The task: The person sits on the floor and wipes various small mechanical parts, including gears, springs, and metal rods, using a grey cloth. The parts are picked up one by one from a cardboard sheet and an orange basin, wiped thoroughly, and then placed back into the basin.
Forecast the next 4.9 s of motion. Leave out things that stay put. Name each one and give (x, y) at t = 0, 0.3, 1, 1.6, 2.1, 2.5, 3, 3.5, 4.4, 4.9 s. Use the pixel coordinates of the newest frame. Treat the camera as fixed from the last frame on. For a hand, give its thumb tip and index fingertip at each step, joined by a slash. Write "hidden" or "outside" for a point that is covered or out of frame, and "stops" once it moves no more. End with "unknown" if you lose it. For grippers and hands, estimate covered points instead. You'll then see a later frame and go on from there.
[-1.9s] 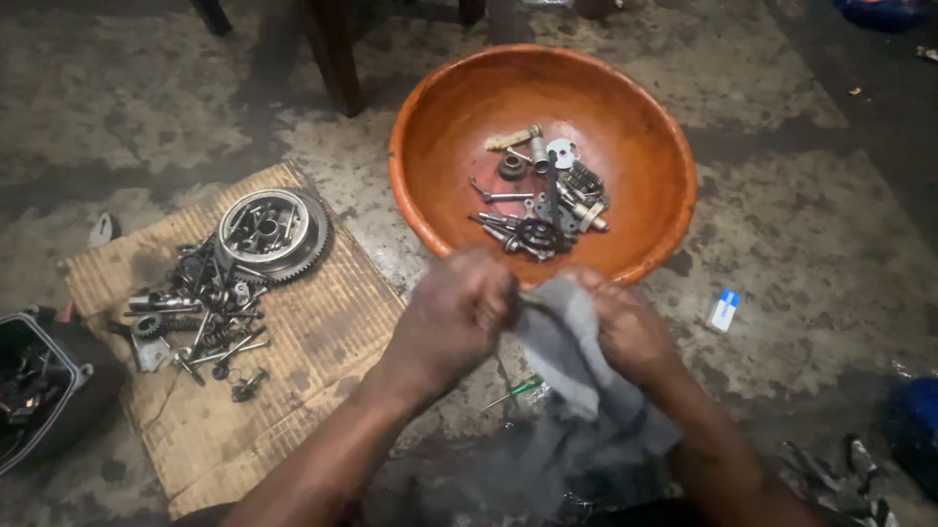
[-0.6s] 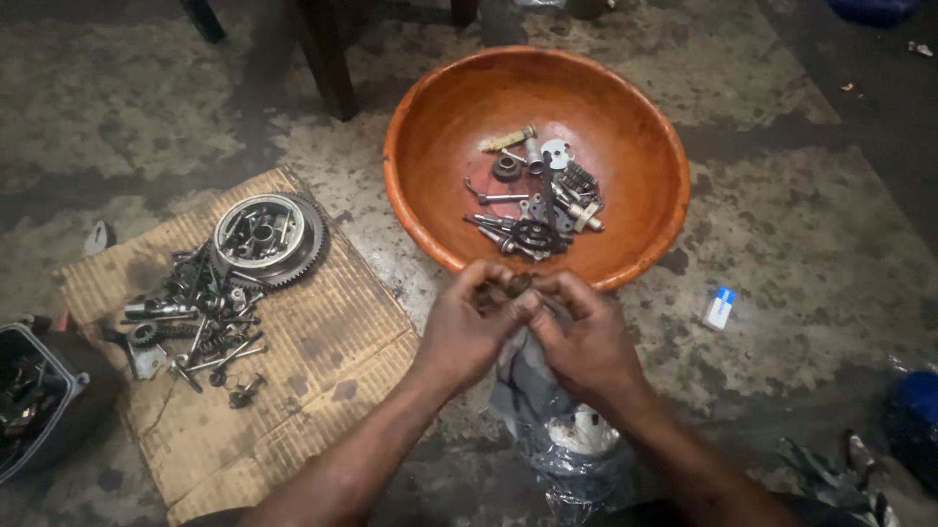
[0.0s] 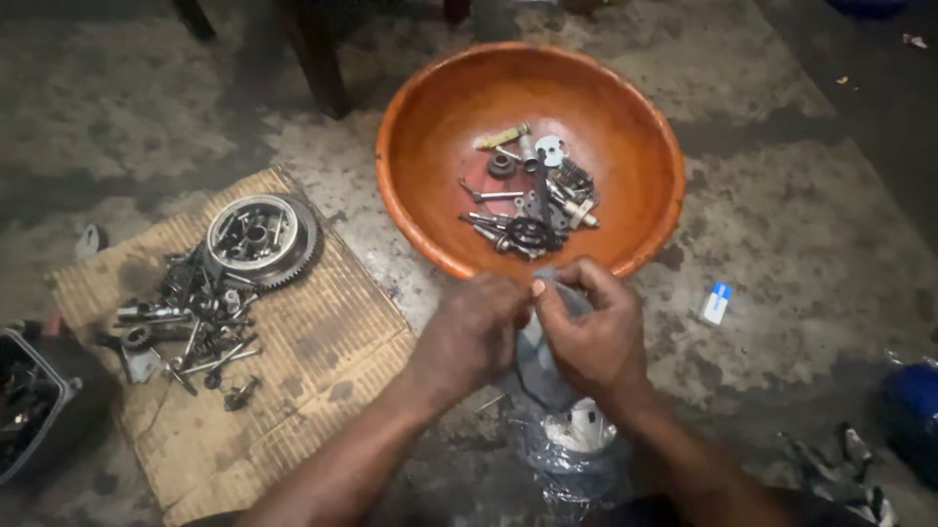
grey cloth: (545, 351) (555, 324) (548, 365) (557, 334) (559, 354) (566, 336) (551, 354) (521, 305) (552, 335) (544, 298)
short metal pin: hidden hidden hidden hidden hidden hidden hidden (504, 277) (516, 271) (522, 267)
left hand: (516, 312)/(526, 305) (497, 300)/(522, 282) (520, 297)/(514, 281) (172, 270)/(155, 284) (209, 295)/(194, 290) (241, 313)/(208, 310) (254, 319)/(235, 324) (516, 270)/(515, 271) (505, 269)/(517, 259) (506, 255)/(512, 242)
right hand: (538, 286)/(545, 286) (562, 263)/(550, 256) (542, 282)/(532, 298) (560, 289)/(551, 275) (549, 312)/(545, 313) (563, 287)/(551, 289) (539, 304)/(533, 313) (522, 285)/(520, 266) (557, 269)/(529, 281) (547, 276)/(548, 263)

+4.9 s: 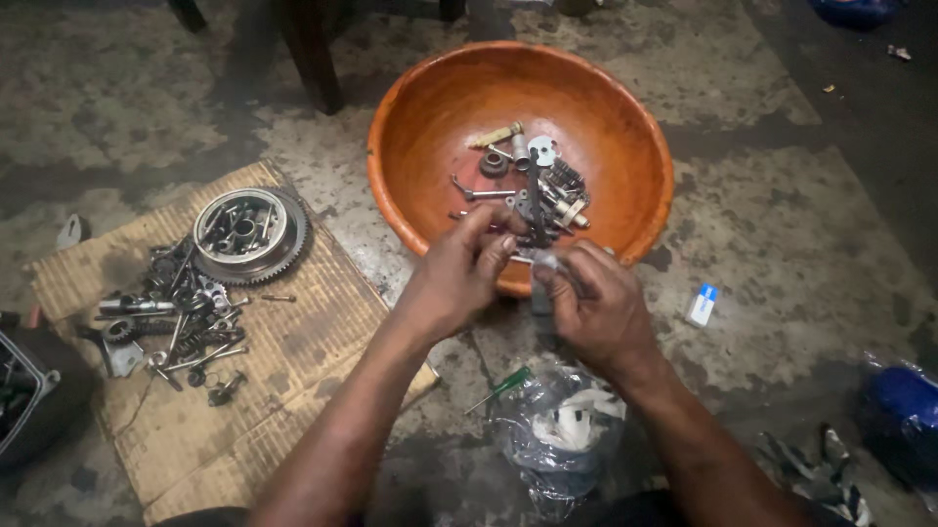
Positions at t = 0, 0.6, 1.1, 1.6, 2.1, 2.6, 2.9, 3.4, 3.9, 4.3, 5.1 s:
grey cloth: (544, 290) (545, 282) (572, 288) (607, 308) (583, 274) (575, 337) (605, 311) (527, 273) (523, 359) (523, 365) (564, 298)
short metal pin: (522, 259) (533, 236) (541, 246) (528, 256) hidden hidden hidden hidden hidden hidden hidden
thin metal bolt: (277, 299) (277, 299) (277, 299) (277, 299) (277, 299) hidden hidden hidden (517, 240) (525, 251) (543, 271)
left hand: (506, 246)/(512, 234) (539, 242)/(538, 241) (525, 247)/(536, 260) (520, 261)/(532, 239) (550, 235)/(556, 230) (300, 272)/(292, 269) (300, 294)/(294, 294) (507, 261)/(508, 265) (517, 246)/(517, 241) (537, 268)/(552, 247) (542, 261)/(544, 237)
right hand: (547, 268)/(548, 256) (557, 257)/(546, 269) (594, 249)/(570, 224) (618, 235)/(627, 236) (586, 297)/(583, 276) (601, 270)/(566, 275) (638, 223)/(602, 226) (549, 288)/(531, 263) (551, 284)/(544, 274) (560, 275)/(538, 260) (582, 271)/(572, 237)

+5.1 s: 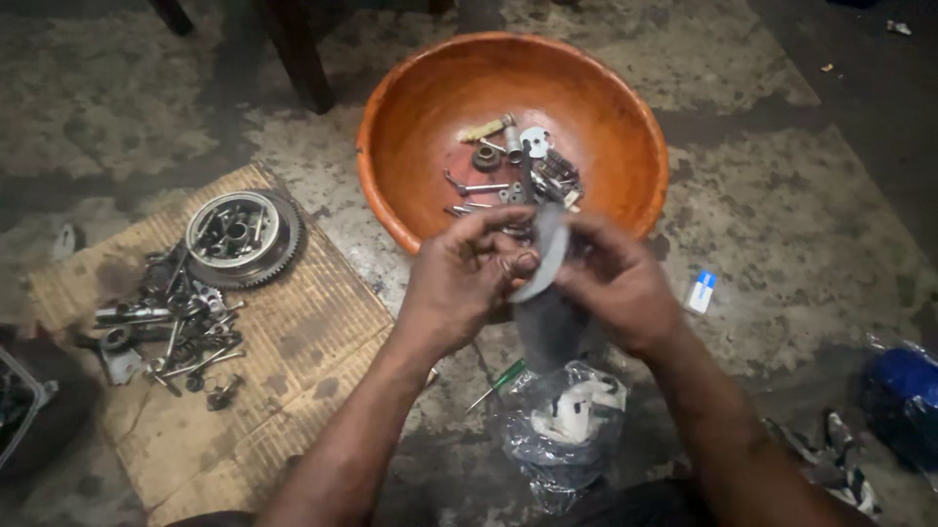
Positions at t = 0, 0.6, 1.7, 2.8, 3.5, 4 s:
grey cloth: (550, 293) (537, 319) (567, 338) (554, 339) (601, 277) (542, 275)
thin metal bolt: (511, 268) hidden (524, 241) hidden hidden hidden
left hand: (526, 256)/(528, 231) (528, 260)/(535, 248) (507, 237)/(520, 223) (556, 207)/(583, 180) (242, 358)/(254, 340) (369, 248)/(372, 267)
right hand: (567, 264)/(555, 230) (563, 261)/(549, 247) (590, 230)/(563, 237) (587, 272)/(574, 281) (637, 227)/(595, 218) (590, 281)/(551, 270)

